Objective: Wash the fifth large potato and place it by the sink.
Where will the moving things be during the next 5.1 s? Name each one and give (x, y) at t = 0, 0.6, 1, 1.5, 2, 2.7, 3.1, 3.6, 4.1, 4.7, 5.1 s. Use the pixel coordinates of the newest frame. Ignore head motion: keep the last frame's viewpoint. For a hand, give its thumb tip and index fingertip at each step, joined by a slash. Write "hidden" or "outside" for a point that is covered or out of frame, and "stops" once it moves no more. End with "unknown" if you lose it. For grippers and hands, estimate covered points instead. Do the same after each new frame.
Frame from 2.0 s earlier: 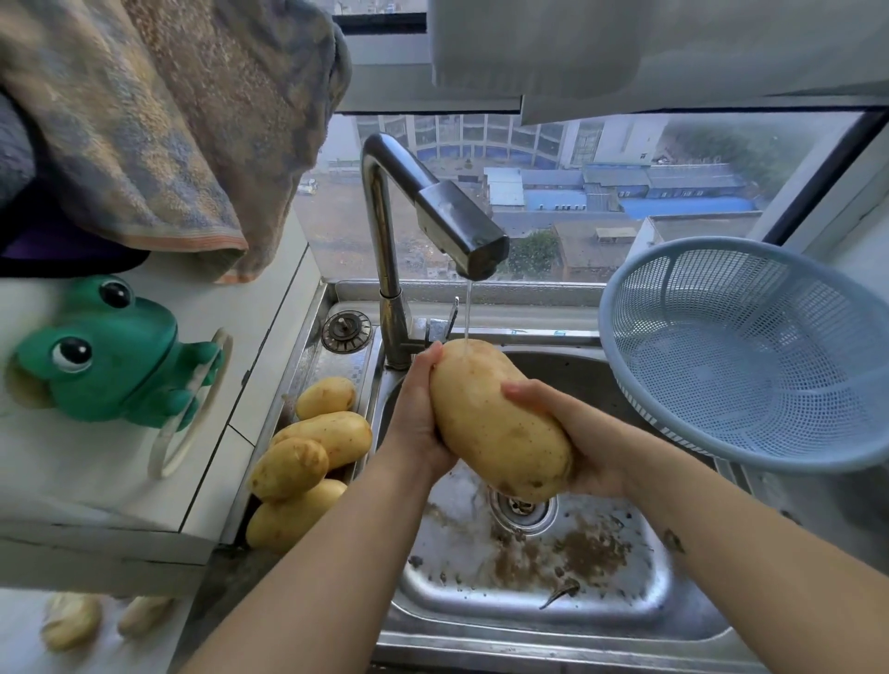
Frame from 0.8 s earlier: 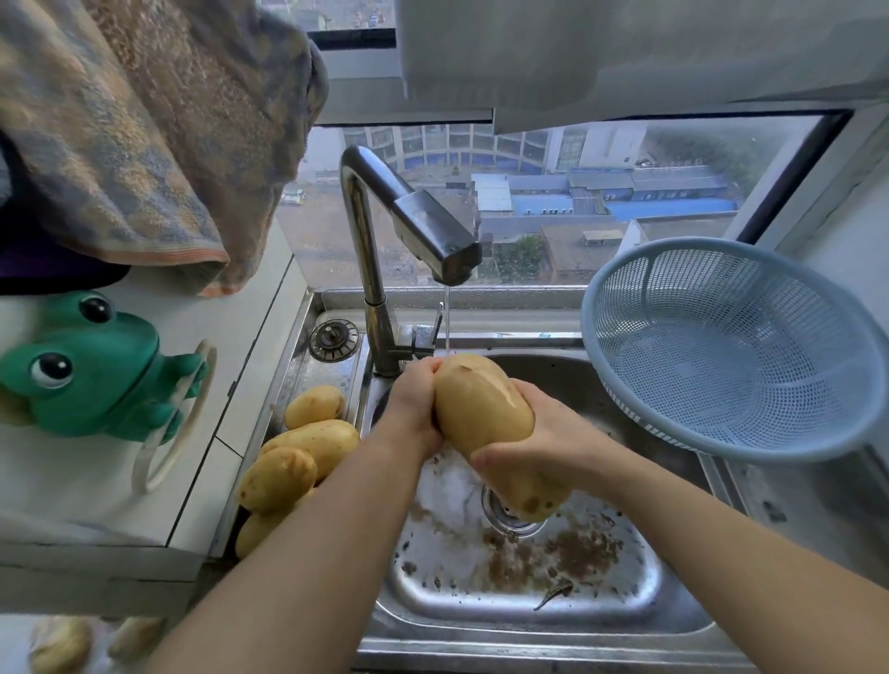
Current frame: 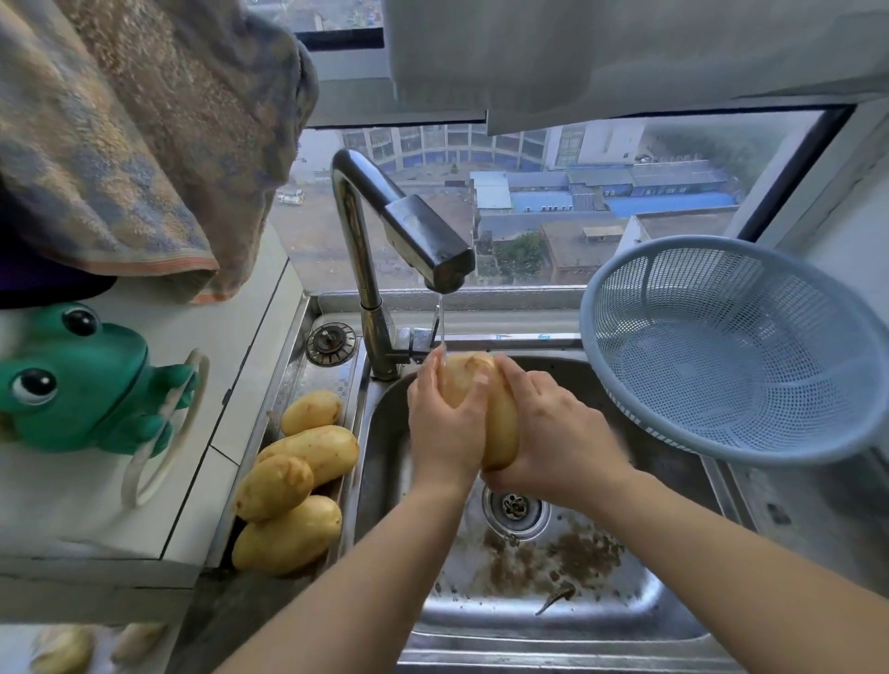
large yellow potato: (489, 413) (484, 419) (498, 426) (479, 410) (454, 393) (431, 388) (438, 401) (456, 410) (450, 437) (443, 424) (443, 411)
left hand: (470, 359)/(444, 343) (424, 364)/(467, 368) (503, 386)/(429, 346) (462, 347)/(432, 327) (413, 333)/(464, 358) (399, 332)/(427, 344) (414, 336)/(433, 348) (382, 355)/(457, 372) (432, 360)/(436, 358) (405, 358)/(450, 373) (392, 350)/(450, 363)
right hand: (482, 474)/(495, 347) (466, 463)/(474, 366) (488, 357)/(465, 404) (472, 338)/(458, 363) (425, 446)/(469, 314) (444, 384)/(449, 331) (422, 331)/(440, 313) (452, 340)/(429, 384) (428, 380)/(436, 323) (422, 374)/(440, 327) (428, 362)/(440, 313)

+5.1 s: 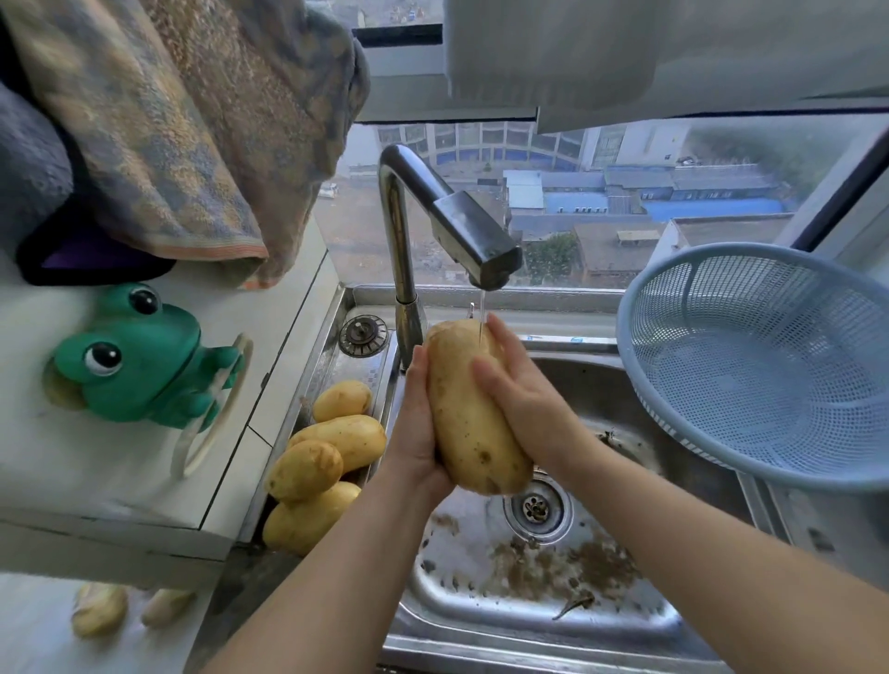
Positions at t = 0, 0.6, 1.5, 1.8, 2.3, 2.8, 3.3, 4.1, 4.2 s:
large yellow potato: (474, 409) (487, 427) (452, 425) (473, 434) (475, 452) (468, 449) (477, 445) (483, 426) (484, 426)
left hand: (427, 344)/(483, 361) (459, 358)/(529, 396) (448, 383)/(482, 401) (457, 400)/(477, 414) (501, 475)/(471, 415) (499, 464)/(458, 404) (513, 466)/(465, 393) (516, 439)/(470, 374) (517, 437)/(470, 371)
right hand: (463, 358)/(476, 311) (489, 323)/(466, 349) (447, 388)/(436, 339) (481, 340)/(459, 362) (449, 363)/(455, 363) (465, 395)/(439, 367) (464, 378)/(440, 357) (456, 362)/(451, 334) (464, 334)/(454, 330)

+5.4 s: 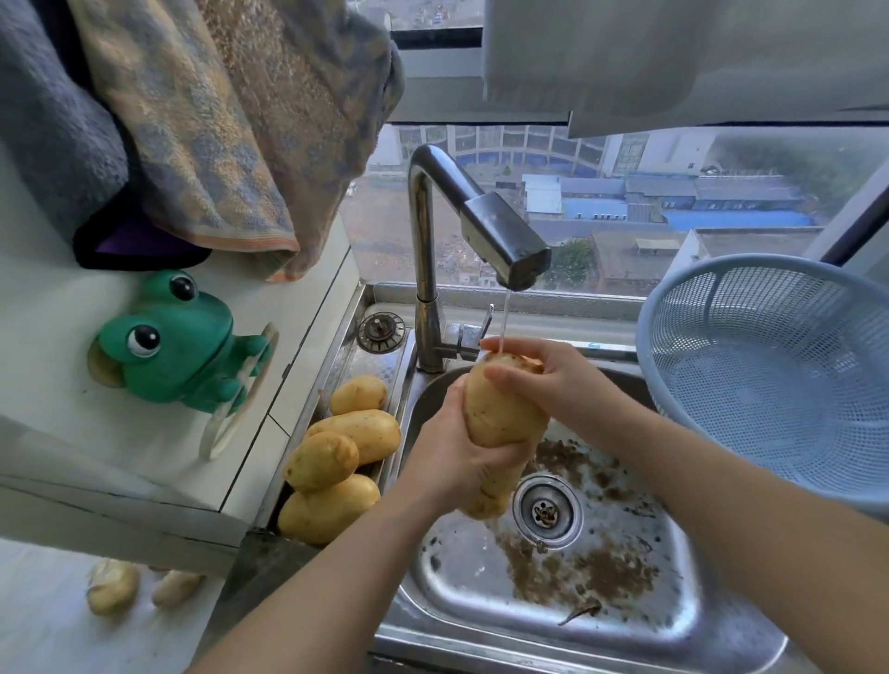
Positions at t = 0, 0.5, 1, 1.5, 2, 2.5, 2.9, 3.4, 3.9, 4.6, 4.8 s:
large yellow potato: (501, 429) (501, 419) (512, 418) (521, 417) (514, 423) (495, 427) (484, 424) (492, 427) (496, 432) (493, 417) (494, 413)
left hand: (532, 442)/(486, 370) (530, 454)/(479, 362) (531, 463)/(480, 367) (536, 460)/(491, 360) (532, 465)/(489, 372) (521, 471)/(470, 381) (514, 471)/(467, 391) (516, 476)/(478, 390) (522, 481)/(485, 398) (524, 458)/(485, 384) (523, 453)/(495, 395)
right hand: (476, 362)/(472, 340) (476, 384)/(481, 337) (505, 360)/(484, 357) (491, 368)/(487, 362) (461, 389)/(483, 372) (466, 376)/(459, 374) (493, 344)/(466, 353) (482, 367)/(462, 359) (486, 352)/(469, 367) (492, 343)/(482, 324) (463, 390)/(490, 326)

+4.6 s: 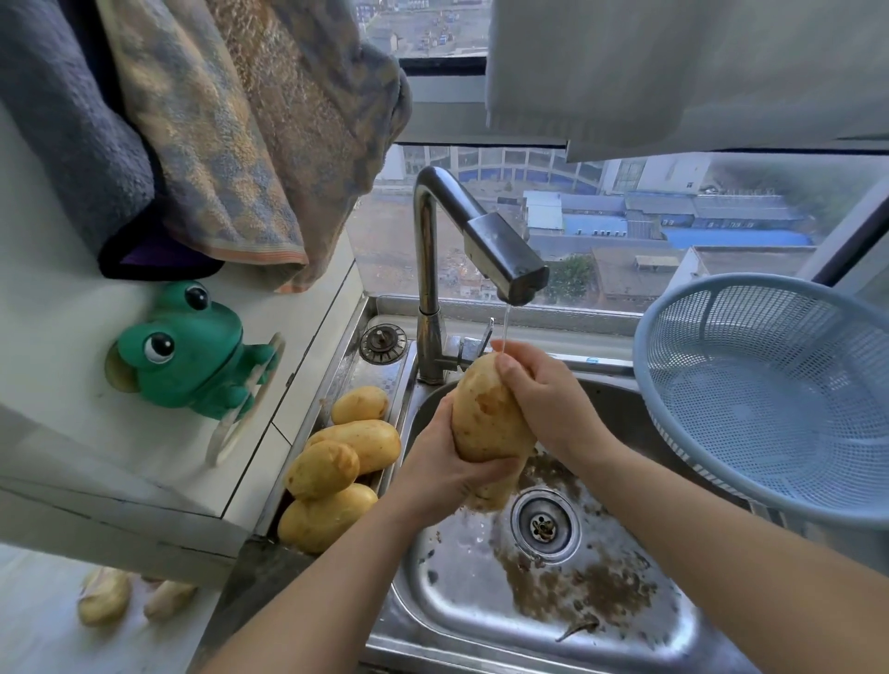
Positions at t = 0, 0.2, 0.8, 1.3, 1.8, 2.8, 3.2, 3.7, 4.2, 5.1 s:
large yellow potato: (492, 428) (493, 424) (495, 442) (495, 440) (506, 448) (492, 439) (500, 441) (494, 438) (497, 432) (482, 438)
left hand: (522, 469)/(484, 396) (521, 464)/(495, 406) (539, 455)/(500, 408) (534, 453)/(505, 407) (536, 464)/(502, 419) (462, 348)/(500, 379) (479, 365)/(500, 376) (475, 352)/(483, 373) (524, 428)/(474, 366) (509, 451)/(461, 371)
right hand: (492, 355)/(483, 336) (464, 401)/(491, 339) (462, 384)/(475, 347) (481, 372)/(484, 342) (500, 361)/(480, 378) (480, 397)/(505, 335) (487, 358)/(488, 338) (476, 383)/(476, 338) (538, 348)/(500, 360) (484, 375)/(465, 361)

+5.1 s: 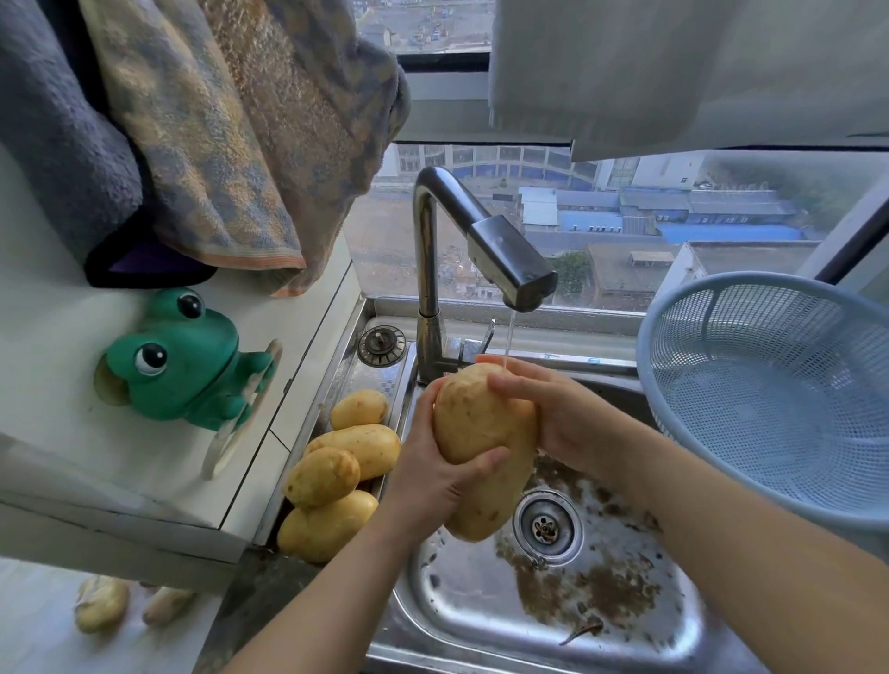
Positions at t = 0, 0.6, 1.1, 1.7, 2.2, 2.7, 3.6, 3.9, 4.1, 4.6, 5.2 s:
large yellow potato: (486, 445) (494, 447) (492, 440) (491, 443) (483, 433) (481, 441) (485, 415) (503, 420) (512, 406) (527, 412) (452, 403)
left hand: (515, 458)/(464, 376) (513, 469)/(477, 371) (506, 459)/(475, 368) (511, 471)/(476, 371) (503, 446)/(462, 363) (487, 406)/(477, 380) (462, 347)/(524, 378) (496, 362)/(542, 403) (486, 354)/(519, 375) (463, 348)/(474, 366) (370, 337)/(378, 344)
right hand: (488, 381)/(468, 365) (514, 384)/(478, 374) (522, 386)/(475, 367) (508, 383)/(476, 362) (497, 350)/(476, 349) (482, 391)/(484, 335) (490, 367)/(489, 310) (530, 328)/(508, 349) (562, 336)/(540, 364) (588, 361)/(562, 382) (478, 392)/(469, 358)

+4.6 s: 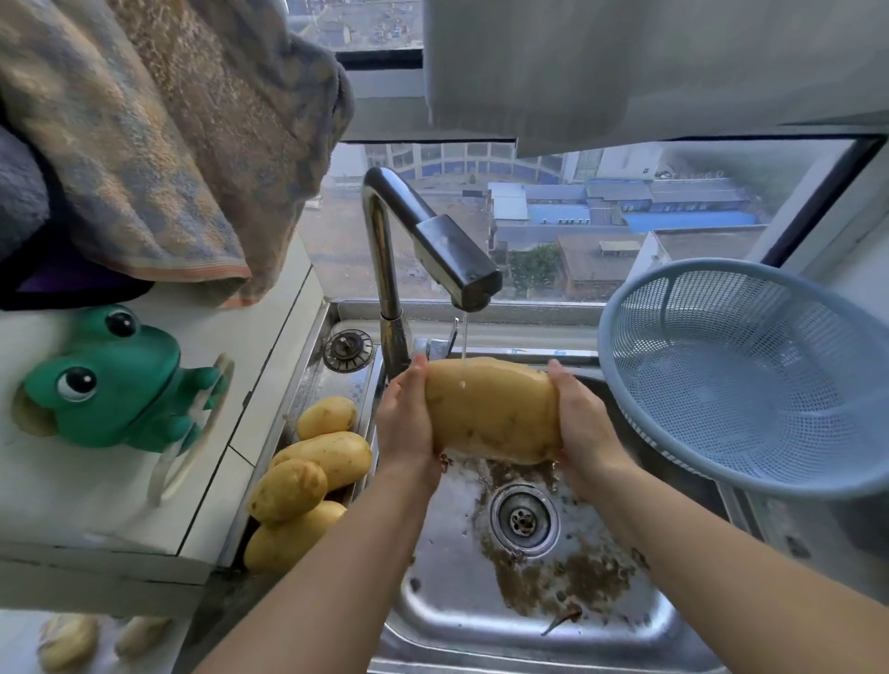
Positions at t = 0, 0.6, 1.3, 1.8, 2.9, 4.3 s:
large yellow potato: (492, 410) (411, 407) (417, 400) (460, 405) (491, 405) (508, 420)
left hand: (423, 350)/(437, 367) (321, 346)/(333, 351) (323, 329)/(337, 334) (402, 306)/(411, 328) (536, 388)/(437, 342) (451, 379)/(489, 404)
right hand: (548, 355)/(525, 377) (433, 395)/(430, 360) (461, 346)/(448, 354) (436, 374)/(438, 373) (508, 335)/(487, 384) (552, 355)/(495, 373)

